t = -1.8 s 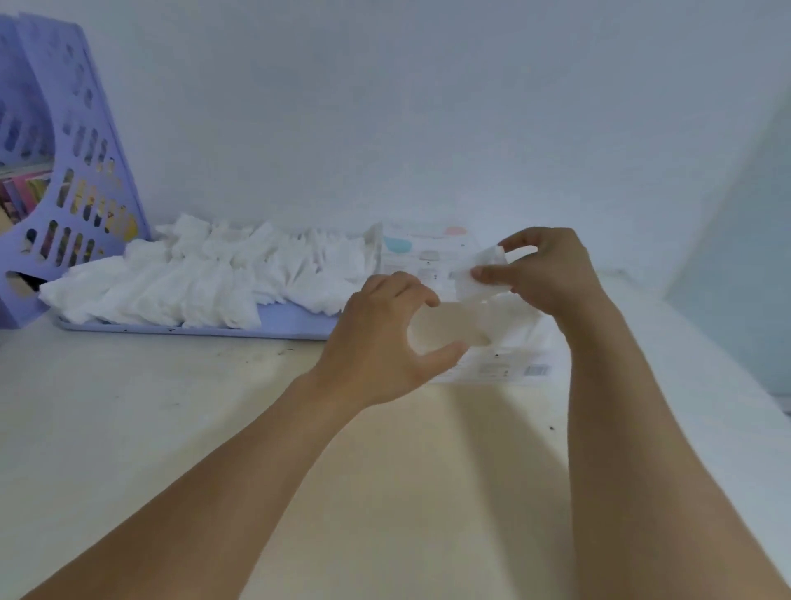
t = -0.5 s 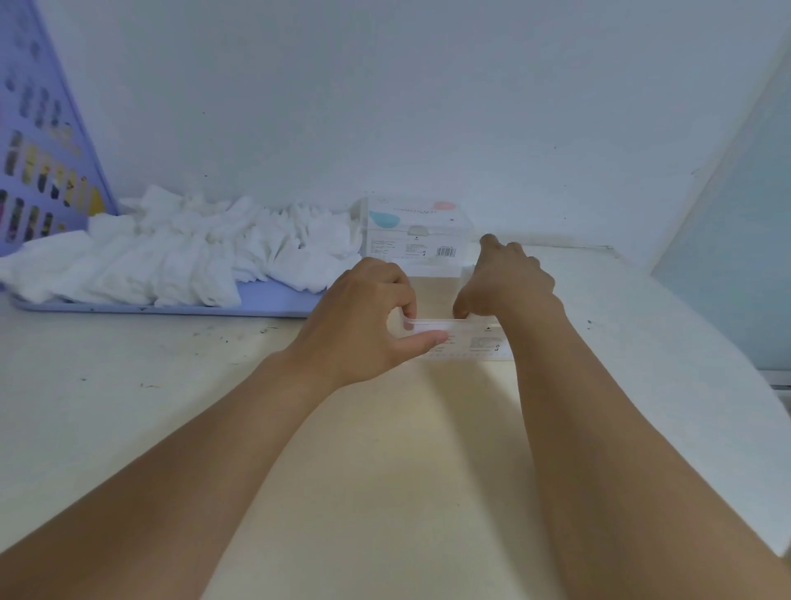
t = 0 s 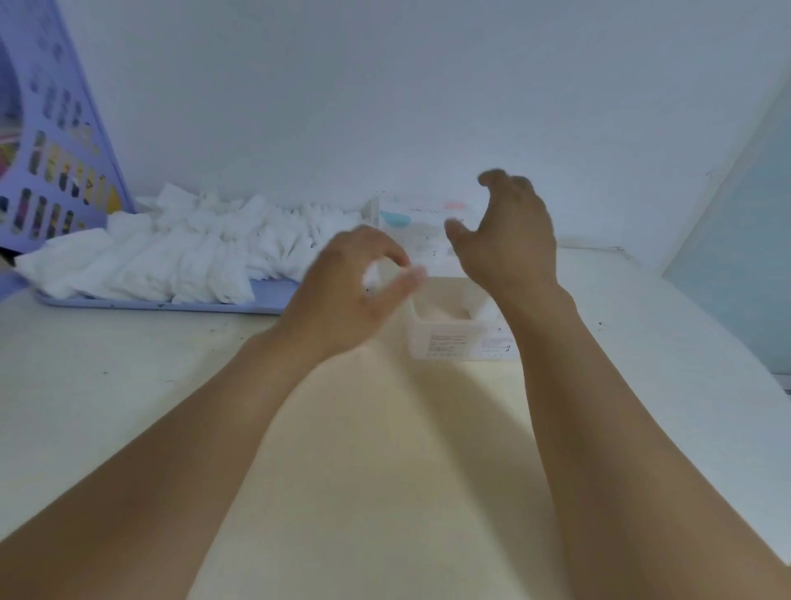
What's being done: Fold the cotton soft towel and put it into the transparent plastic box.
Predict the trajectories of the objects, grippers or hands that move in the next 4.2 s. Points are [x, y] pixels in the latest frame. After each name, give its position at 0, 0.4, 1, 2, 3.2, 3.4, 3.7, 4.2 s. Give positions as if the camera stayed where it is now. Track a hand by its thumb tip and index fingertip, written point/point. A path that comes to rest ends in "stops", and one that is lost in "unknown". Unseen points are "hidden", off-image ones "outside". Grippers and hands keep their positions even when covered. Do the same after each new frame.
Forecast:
white cotton towel stack: hidden [220, 279] [208, 270] [318, 269] [318, 274] [310, 268] [328, 267] [333, 268]
left hand: [420, 271]/[406, 270] [168, 279]/[182, 238] [185, 295]/[203, 260] [314, 263]/[352, 264] [321, 259]/[333, 256] [319, 265]/[326, 257] [325, 258]/[349, 248] [322, 259]/[347, 251]
right hand: [450, 223]/[481, 183] [250, 315]/[274, 277] [218, 291]/[250, 295] [294, 317]/[316, 204] [350, 260]/[366, 233] [351, 248]/[359, 248] [352, 259]/[358, 257] [355, 255]/[355, 244]

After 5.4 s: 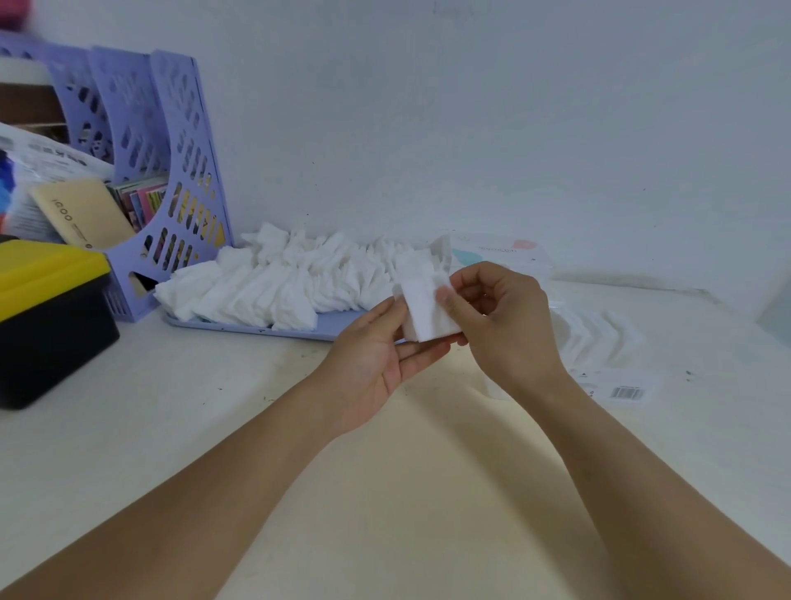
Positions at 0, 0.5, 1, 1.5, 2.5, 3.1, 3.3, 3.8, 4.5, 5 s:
white cotton towel stack: [429, 306] [430, 305] [546, 280] [540, 350] [539, 334] [539, 334] [539, 334] [539, 334] hidden hidden
white cotton towel stack: hidden hidden [305, 311] [305, 311] [305, 311] [279, 305] [268, 303] [307, 278] [448, 303] [433, 321]
left hand: [411, 293]/[438, 292] [435, 313]/[452, 283] [511, 287]/[496, 261] [525, 370]/[500, 356] [297, 280]/[293, 245] [266, 340]/[267, 276] [263, 347]/[271, 278] [280, 317]/[273, 279] [443, 312]/[460, 293] [432, 299]/[461, 310]
right hand: [446, 289]/[448, 294] [446, 263]/[450, 250] [540, 284]/[546, 289] [538, 328]/[568, 310] [353, 318]/[360, 304] [257, 330]/[301, 320] [272, 318]/[309, 324] [326, 287]/[343, 302] [447, 290]/[462, 260] [415, 349]/[427, 284]

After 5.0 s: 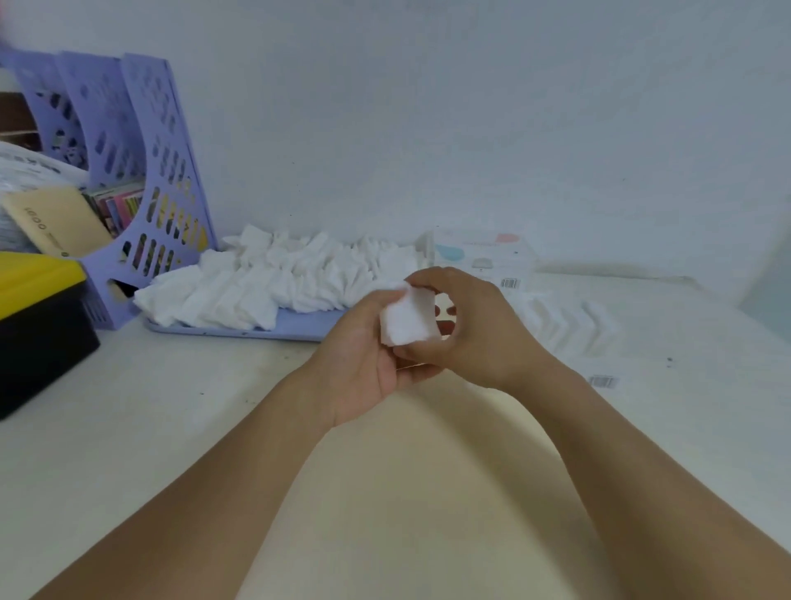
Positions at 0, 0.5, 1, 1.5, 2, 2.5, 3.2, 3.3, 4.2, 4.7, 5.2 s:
white cotton towel stack: [409, 317] [413, 319] [418, 331] [422, 328] [426, 320] [425, 304] [429, 308] [428, 309] [454, 272] [489, 329] [490, 327]
left hand: [409, 295]/[440, 305] [394, 286]/[440, 305] [399, 287]/[446, 316] [402, 288]/[451, 321] [422, 354]/[457, 323] [420, 310]/[453, 293] [421, 320]/[453, 298] [415, 309]/[452, 300] [429, 291]/[436, 289] [484, 353]/[469, 345] [485, 351]/[467, 352]
right hand: [395, 345]/[405, 280] [415, 298]/[415, 290] [425, 302]/[421, 306] [429, 298]/[424, 300] [428, 303]/[422, 292] [445, 280]/[441, 276] [442, 282]/[438, 282] [440, 286]/[435, 284] [465, 267]/[467, 252] [494, 316]/[508, 305] [477, 341]/[492, 343]

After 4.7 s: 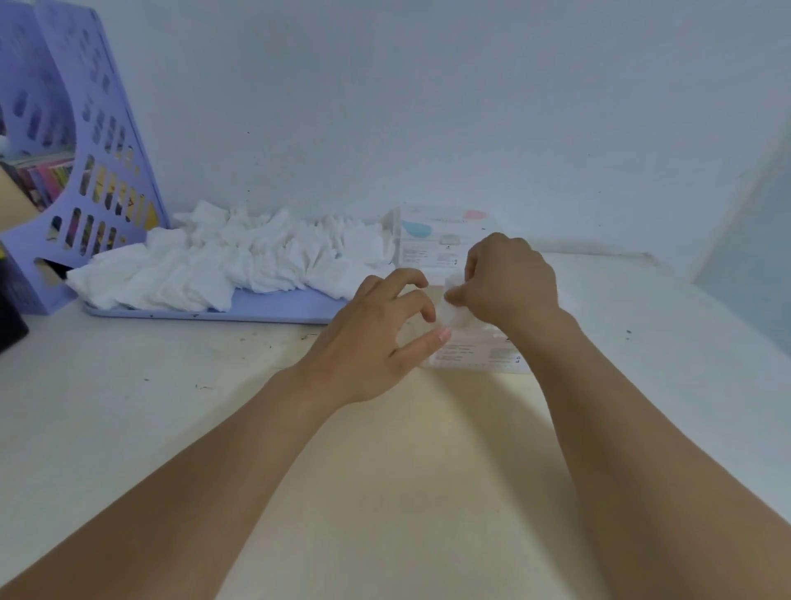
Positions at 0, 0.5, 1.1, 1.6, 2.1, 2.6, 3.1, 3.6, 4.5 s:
white cotton towel stack: [205, 285] [205, 285] [205, 285] [205, 285] [204, 287] [210, 280] [219, 272] [340, 290] [380, 289]
left hand: [447, 328]/[433, 321] [447, 326]/[431, 328] [123, 241]/[91, 241] [128, 270]/[110, 268] [138, 281]/[106, 276] [130, 289]/[98, 275] [129, 279]/[59, 251] [323, 253]/[348, 260] [393, 255]/[420, 258]
right hand: [459, 292]/[473, 281] [442, 318]/[457, 319] [224, 283]/[244, 291] [165, 301]/[219, 275] [195, 299]/[221, 283] [175, 299]/[215, 278] [216, 280]/[217, 277] [342, 267]/[337, 265] [374, 300]/[378, 234]

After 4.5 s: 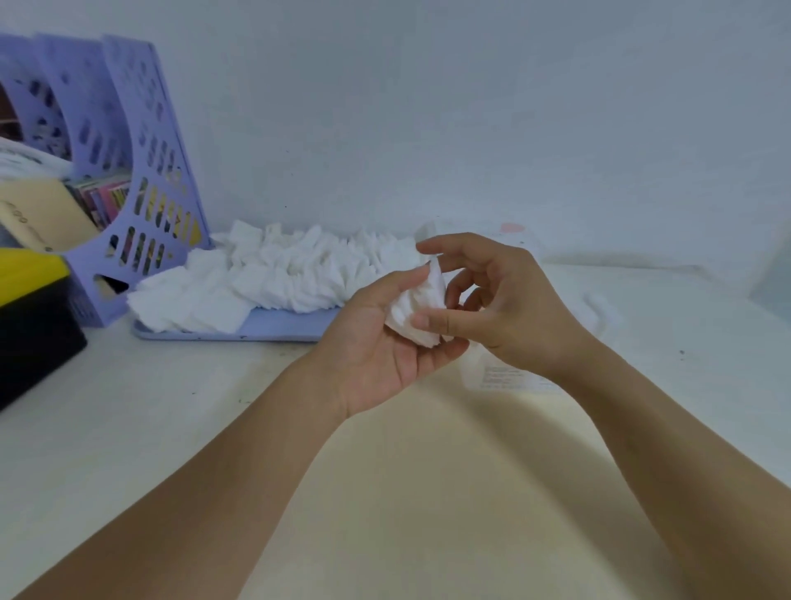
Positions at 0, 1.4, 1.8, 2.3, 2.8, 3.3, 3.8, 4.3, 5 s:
white cotton towel stack: [419, 307] [435, 320] [432, 310] [436, 308] [435, 310] [444, 292] [437, 316] [470, 277] [480, 312]
left hand: [436, 275]/[462, 277] [432, 265]/[480, 301] [428, 266]/[470, 282] [422, 260]/[476, 288] [403, 257]/[470, 291] [409, 250]/[467, 280] [445, 273]/[475, 282] [439, 279]/[439, 272] [489, 331]/[471, 343]
right hand: [416, 320]/[420, 253] [451, 291]/[443, 281] [427, 317]/[428, 282] [411, 352]/[414, 292] [409, 349]/[413, 294] [420, 328]/[422, 267] [452, 304]/[411, 257] [460, 278]/[467, 258] [488, 317]/[499, 271]

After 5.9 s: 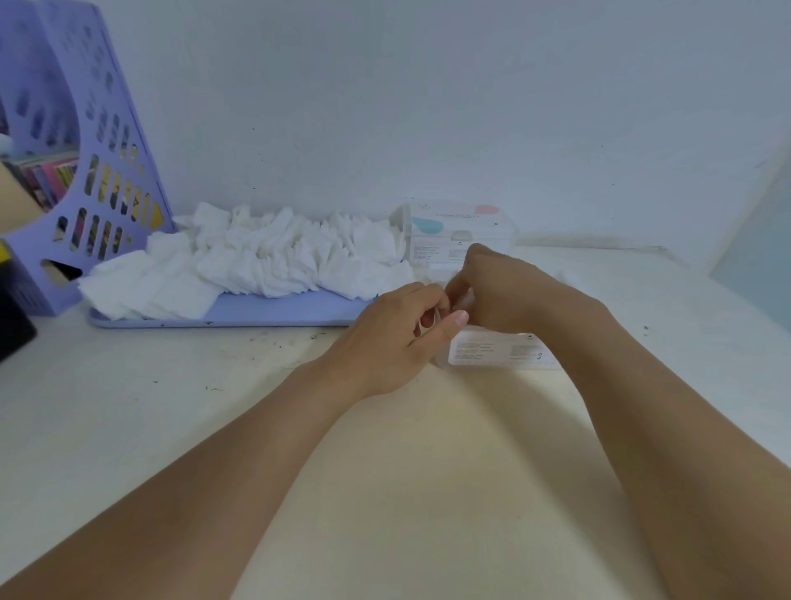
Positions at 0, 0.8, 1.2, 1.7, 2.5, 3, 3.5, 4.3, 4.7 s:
white cotton towel stack: [176, 292] [176, 292] [151, 282] [145, 275] [358, 254] [394, 267] [412, 265] [407, 275] [400, 262]
left hand: [460, 314]/[441, 330] [73, 238]/[64, 230] [72, 276]/[89, 278] [131, 282]/[129, 275] [361, 236]/[372, 242] [405, 264]/[403, 249] [397, 263]/[404, 254] [408, 236]/[423, 242] [388, 238]/[405, 248]
right hand: [454, 308]/[448, 322] [215, 307]/[212, 287] [107, 324]/[182, 295] [131, 300]/[165, 297] [389, 233]/[377, 218] [425, 244]/[427, 241] [443, 249]/[425, 240] [426, 265]/[435, 251] [435, 219]/[435, 214]

